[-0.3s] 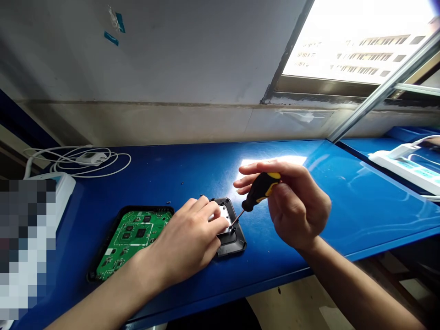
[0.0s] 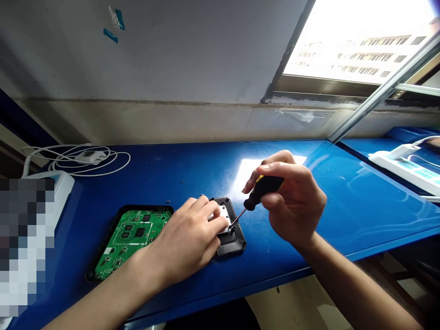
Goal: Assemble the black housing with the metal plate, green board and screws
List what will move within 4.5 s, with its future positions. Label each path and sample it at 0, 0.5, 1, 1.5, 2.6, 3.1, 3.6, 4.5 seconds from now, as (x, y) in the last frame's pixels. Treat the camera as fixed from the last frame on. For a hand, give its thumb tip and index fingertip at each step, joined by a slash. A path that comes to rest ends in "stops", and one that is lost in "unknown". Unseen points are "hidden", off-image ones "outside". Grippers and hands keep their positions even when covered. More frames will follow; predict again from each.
black and yellow screwdriver: (256, 196) (254, 196) (256, 197) (255, 197) (250, 208) (249, 205) (249, 202) (247, 197)
left hand: (211, 227)/(223, 231) (212, 228)/(222, 232) (212, 229)/(222, 233) (212, 228)/(223, 232) (213, 234)/(232, 230) stops
right hand: (258, 200)/(259, 169) (247, 193)/(255, 165) (250, 192)/(256, 167) (255, 198)/(259, 168) (257, 214)/(255, 188) (252, 222)/(255, 181) (275, 198)/(256, 177) (268, 190)/(255, 158)

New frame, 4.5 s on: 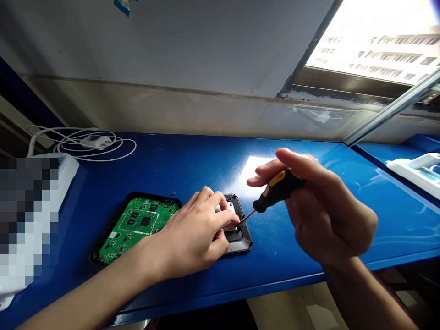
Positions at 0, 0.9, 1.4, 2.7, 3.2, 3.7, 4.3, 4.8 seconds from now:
black and yellow screwdriver: (269, 196) (275, 201) (274, 197) (297, 193) (305, 194) (301, 198) (284, 205) (272, 204)
left hand: (219, 230)/(237, 230) (203, 196)/(219, 202) (206, 198)/(215, 203) (203, 194)/(208, 195) (207, 196)/(211, 196) (202, 192)/(212, 192) stops
right hand: (294, 190)/(287, 151) (305, 189)/(296, 163) (283, 200)/(286, 166) (283, 204)/(280, 177) (292, 204)/(285, 173) (287, 206)/(294, 169) (280, 203)/(296, 180) (276, 195)/(284, 177)

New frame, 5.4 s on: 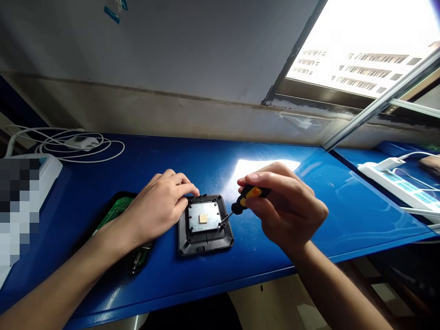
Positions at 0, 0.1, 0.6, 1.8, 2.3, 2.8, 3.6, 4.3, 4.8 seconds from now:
black and yellow screwdriver: (245, 200) (249, 206) (227, 191) (228, 183) (231, 182) (227, 188) stops
small black screw: hidden hidden hidden (195, 197) (199, 199) (183, 216) (184, 219) stops
left hand: (183, 194)/(199, 199) (182, 194)/(197, 198) (180, 194)/(195, 195) (175, 196)/(188, 200) (170, 195)/(185, 199) (175, 199)/(185, 209) (179, 208)/(188, 216) (181, 210)/(190, 217) (184, 212)/(193, 220)
right hand: (245, 200)/(249, 176) (242, 207)/(255, 176) (225, 196)/(240, 177) (232, 180)/(243, 162) (242, 176)/(252, 163) (240, 179)/(244, 167) stops

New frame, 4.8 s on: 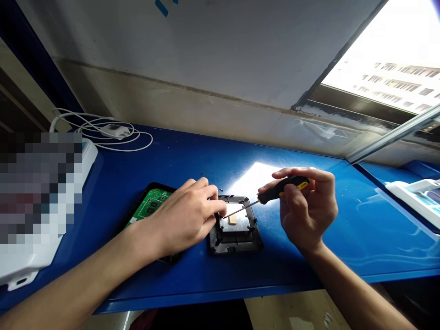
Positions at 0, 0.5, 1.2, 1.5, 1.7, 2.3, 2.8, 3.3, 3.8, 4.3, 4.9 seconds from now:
left hand: (214, 211)/(223, 219) (213, 208)/(220, 216) (212, 208)/(222, 222) (214, 208)/(218, 222) (211, 205)/(216, 221) stops

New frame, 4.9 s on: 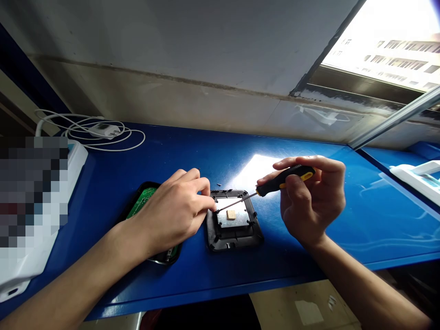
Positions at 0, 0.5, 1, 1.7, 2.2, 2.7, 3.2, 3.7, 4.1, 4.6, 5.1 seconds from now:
black and yellow screwdriver: (270, 186) (271, 186) (271, 186) (273, 191) (245, 180) (246, 178) (242, 179) (247, 178) (249, 177) (249, 182) (246, 184)
right hand: (288, 176)/(301, 163) (288, 177)/(300, 163) (285, 178)/(301, 163) (290, 197)/(308, 159) (258, 176)/(244, 141) (242, 174)/(253, 137) (243, 178)/(251, 148) (249, 172)/(261, 131) (279, 163)/(264, 126) (284, 166)/(261, 135) (281, 171)/(258, 136)

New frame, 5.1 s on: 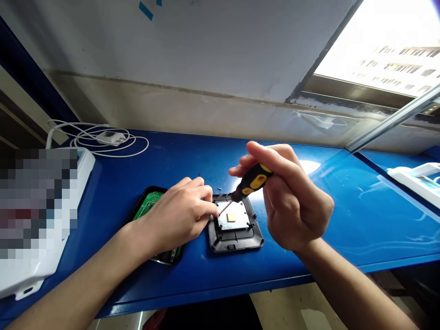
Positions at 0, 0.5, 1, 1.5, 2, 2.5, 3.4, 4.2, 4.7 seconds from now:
black and yellow screwdriver: (243, 188) (240, 189) (239, 194) (235, 192) (236, 190) (240, 192) (230, 188) (232, 189) (233, 190)
small black screw: (219, 215) (219, 215) (220, 216) (213, 216) (213, 216) (215, 215) (210, 218) (211, 217) (215, 217)
right hand: (274, 176)/(252, 147) (261, 184)/(242, 150) (257, 191)/(234, 170) (244, 189)/(239, 164) (249, 184)/(236, 159) (248, 192)/(242, 160) (227, 175)/(226, 163) (247, 178)/(230, 149) (241, 191)/(229, 158)

